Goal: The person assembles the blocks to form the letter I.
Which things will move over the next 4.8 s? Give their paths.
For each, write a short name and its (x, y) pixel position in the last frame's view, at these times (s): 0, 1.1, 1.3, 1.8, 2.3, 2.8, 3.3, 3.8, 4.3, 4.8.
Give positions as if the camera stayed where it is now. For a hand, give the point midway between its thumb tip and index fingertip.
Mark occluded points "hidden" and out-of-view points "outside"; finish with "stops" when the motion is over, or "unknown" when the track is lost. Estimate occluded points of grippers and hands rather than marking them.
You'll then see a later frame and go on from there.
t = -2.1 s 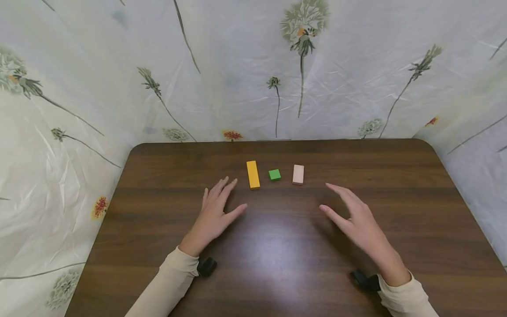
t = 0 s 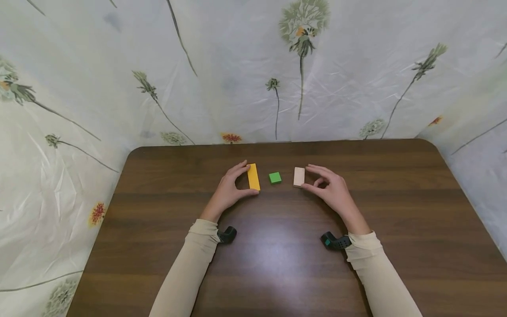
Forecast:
long yellow block: (253, 177) (255, 180) (255, 180) (254, 180) (255, 179) (258, 182) (269, 195) (276, 204) (279, 210) (279, 211)
left hand: (264, 178) (266, 180) (266, 180) (266, 179) (266, 179) (269, 182) (279, 194) (287, 203) (289, 208) (290, 209)

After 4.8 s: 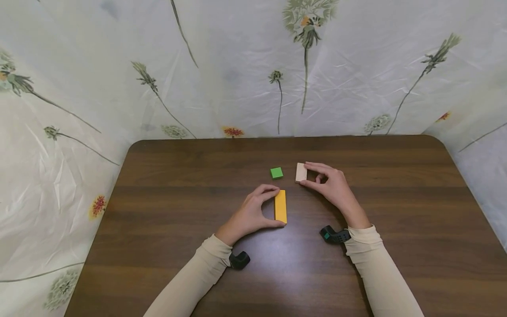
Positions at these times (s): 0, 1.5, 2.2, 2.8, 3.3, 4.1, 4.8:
pale wooden block: (301, 173) (301, 172) (301, 173) (301, 173) (300, 174) (297, 183) (291, 217)
right hand: (310, 173) (310, 173) (310, 173) (310, 173) (309, 175) (307, 183) (302, 217)

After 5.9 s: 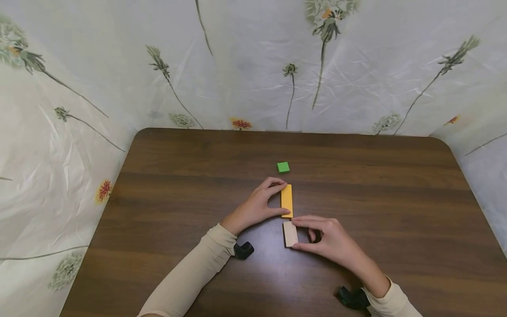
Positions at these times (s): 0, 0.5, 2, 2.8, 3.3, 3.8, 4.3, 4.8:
right hand: (300, 231) (299, 232) (298, 233) (297, 234) (297, 234) (297, 233) (298, 233) (306, 222)

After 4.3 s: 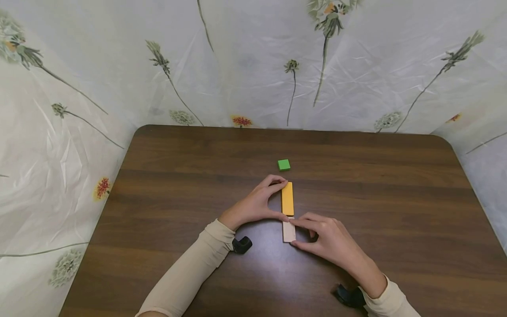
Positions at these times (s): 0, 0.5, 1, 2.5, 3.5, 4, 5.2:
right hand: (298, 231) (307, 220) (309, 217) (300, 228) (299, 228) (299, 229) (306, 211)

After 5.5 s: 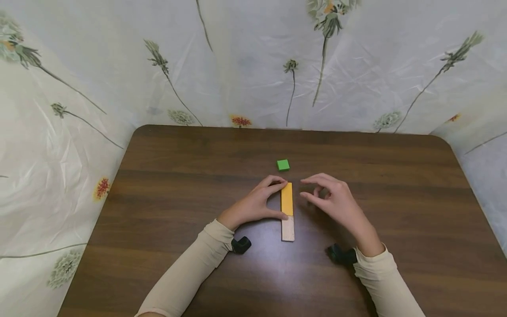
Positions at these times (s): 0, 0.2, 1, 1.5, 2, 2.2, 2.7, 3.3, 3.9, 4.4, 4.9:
right hand: (309, 189) (308, 176) (298, 164) (294, 166) (292, 165) (294, 165) (297, 169) stops

